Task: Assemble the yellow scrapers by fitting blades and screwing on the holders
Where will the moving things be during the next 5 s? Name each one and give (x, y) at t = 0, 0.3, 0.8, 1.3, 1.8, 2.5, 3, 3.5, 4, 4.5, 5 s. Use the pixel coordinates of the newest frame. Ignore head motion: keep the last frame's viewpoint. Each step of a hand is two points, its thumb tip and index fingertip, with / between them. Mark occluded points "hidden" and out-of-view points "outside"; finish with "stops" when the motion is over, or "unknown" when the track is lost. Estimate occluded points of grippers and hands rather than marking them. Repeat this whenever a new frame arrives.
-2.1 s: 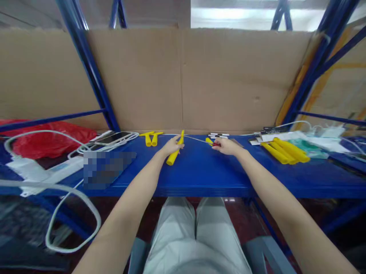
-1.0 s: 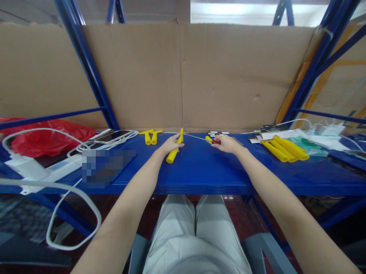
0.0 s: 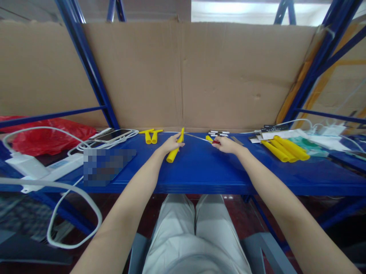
yellow T-shaped scraper: (176, 147) (177, 147) (175, 146) (177, 145) (185, 144) (190, 147) stops
red-handled screwdriver: (210, 141) (210, 141) (210, 141) (216, 145) (225, 147) stops
black and white packaging card: (219, 132) (219, 132) (219, 132) (219, 132) (219, 132) (219, 132) (219, 132) (216, 133) (218, 124) (213, 127) (205, 127)
left hand: (184, 145)/(182, 132) (184, 142)/(182, 132) (183, 140)/(180, 133) (183, 142)/(178, 134) (191, 141)/(185, 135) (188, 143)/(189, 140) (187, 142)/(191, 141) (191, 144)/(196, 142) (191, 143)/(196, 141) (187, 141)/(192, 140) (186, 143)/(189, 140)
right hand: (213, 144)/(214, 145) (214, 145)/(215, 146) (215, 145)/(215, 146) (221, 148)/(222, 147) (232, 150)/(231, 149) (229, 145)/(229, 144) (221, 135)/(224, 135) (218, 133)/(223, 133) (223, 124)/(228, 121) (220, 130)/(222, 124) (213, 127)/(216, 128)

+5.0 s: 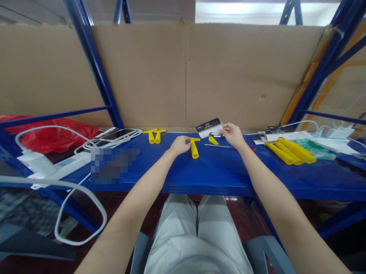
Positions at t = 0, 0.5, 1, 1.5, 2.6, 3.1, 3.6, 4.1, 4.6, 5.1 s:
yellow T-shaped scraper: (194, 148) (191, 148) (189, 142) hidden (184, 133) (187, 136) (199, 148) (202, 149) (209, 148) (212, 150)
black and white packaging card: (209, 128) (208, 131) (209, 134) (203, 130) (196, 135) (194, 139) (195, 138) (196, 137) (198, 136) (200, 138)
left hand: (190, 143)/(192, 140) (196, 147)/(188, 141) (193, 142)/(189, 142) unknown
right hand: (217, 128)/(219, 129) (217, 129)/(217, 130) (217, 131)/(217, 132) (210, 133)/(213, 132) (203, 137)/(207, 137) (202, 140)/(205, 140) (202, 139)/(206, 139) (203, 138)/(206, 138) (206, 134)/(209, 135) (209, 136)/(210, 136)

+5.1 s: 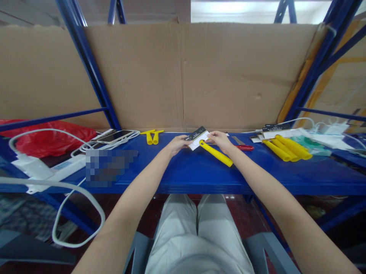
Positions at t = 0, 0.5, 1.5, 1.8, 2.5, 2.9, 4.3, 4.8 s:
yellow T-shaped scraper: (210, 149) (207, 149) (206, 151) (207, 150) (206, 149) (210, 149) (289, 142) (288, 141)
black and white packaging card: (197, 138) (194, 139) (191, 140) (192, 140) (193, 140) (197, 138) (278, 128) (278, 129)
left hand: (193, 143)/(192, 139) (187, 140)/(188, 137) (185, 140)/(185, 136) (185, 140)/(186, 136) (185, 136)/(185, 135) (184, 136)/(183, 135) (186, 139)/(186, 135) (186, 140)/(187, 136)
right hand: (207, 136)/(207, 135) (203, 139)/(204, 137) (201, 150)/(194, 143) (202, 149)/(195, 148) (202, 148)/(193, 146) (205, 147)/(196, 145) (279, 131)/(282, 133) (280, 134)/(279, 136)

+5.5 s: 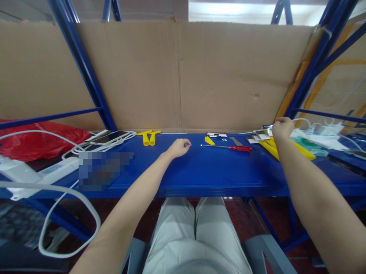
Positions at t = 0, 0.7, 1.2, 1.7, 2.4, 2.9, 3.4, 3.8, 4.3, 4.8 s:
red-handled screwdriver: (228, 148) (228, 148) (228, 148) (228, 148) (228, 147) (239, 149) stops
yellow T-shaped scraper: (153, 138) (154, 136) (158, 138) (179, 143) (183, 143) (185, 144) (187, 145) (189, 148) (187, 148) (184, 147)
metal scraper blade: (236, 142) (236, 142) (236, 142) (236, 142) (236, 142) (236, 142) (236, 142) (236, 141) (233, 137) (202, 131)
left hand: (187, 147)/(192, 147) (161, 143)/(154, 134) (166, 142)/(167, 141) (173, 139)/(171, 143) (175, 147)/(181, 141) (179, 147)/(183, 143) (180, 149)/(183, 143) (181, 151)/(185, 146) (190, 150)/(193, 142) (186, 147)/(193, 139)
right hand: (277, 122)/(273, 119) (244, 132)/(242, 130) (241, 133)/(238, 131) (240, 133)/(237, 133) (228, 147)/(227, 148) (244, 148)/(239, 150) (236, 143)/(240, 145) (235, 140)/(241, 143) (237, 137)/(236, 139) (206, 137)/(208, 137)

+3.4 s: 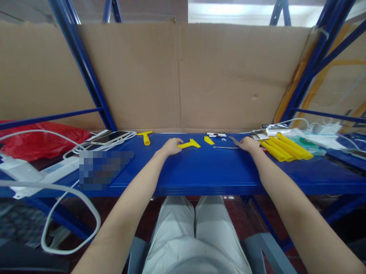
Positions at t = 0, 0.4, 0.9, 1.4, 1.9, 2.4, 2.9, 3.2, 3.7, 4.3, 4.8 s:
metal scraper blade: (235, 141) (235, 141) (232, 137) (201, 131) (201, 140) (201, 139) (201, 139) (201, 140) (201, 141) (201, 141) (207, 147)
left hand: (179, 149)/(183, 142) (180, 150)/(184, 145) (190, 150)/(192, 142) (186, 147)/(192, 139) (188, 146)/(195, 137) (187, 146)/(195, 139) (188, 146)/(196, 138) (188, 146)/(197, 137) (189, 146)/(199, 140) (194, 146)/(199, 139) (199, 151)/(206, 145)
right hand: (235, 142)/(239, 145) (234, 140)/(240, 143) (236, 137)/(235, 139) (206, 136)/(207, 137) (202, 148)/(204, 148) (203, 149)/(205, 148) (202, 149)/(204, 149) (201, 149)/(205, 150) (199, 148)/(203, 148) (198, 144)/(203, 146) (201, 139)/(206, 142)

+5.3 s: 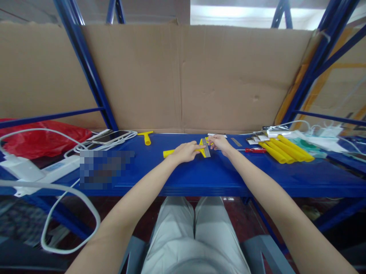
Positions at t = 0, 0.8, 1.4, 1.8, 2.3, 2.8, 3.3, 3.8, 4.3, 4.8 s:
small yellow blade holder plate: (208, 140) (208, 140) (208, 140) (212, 141) (219, 135) (215, 139) (212, 141) (215, 136) stops
left hand: (199, 151)/(205, 146) (196, 154)/(200, 152) (196, 154)/(200, 152) (196, 154)/(200, 152) (197, 154)/(200, 152) (196, 154)/(200, 152) (198, 151)/(203, 149) (198, 149)/(205, 146) (199, 149)/(205, 146) (197, 153)/(200, 152)
right hand: (208, 138)/(208, 141) (227, 138)/(224, 137) (214, 144)/(212, 143) (220, 144)/(216, 141) (223, 136)/(222, 133) (216, 135)/(217, 132) (210, 139)/(212, 134) (213, 135)/(213, 132) stops

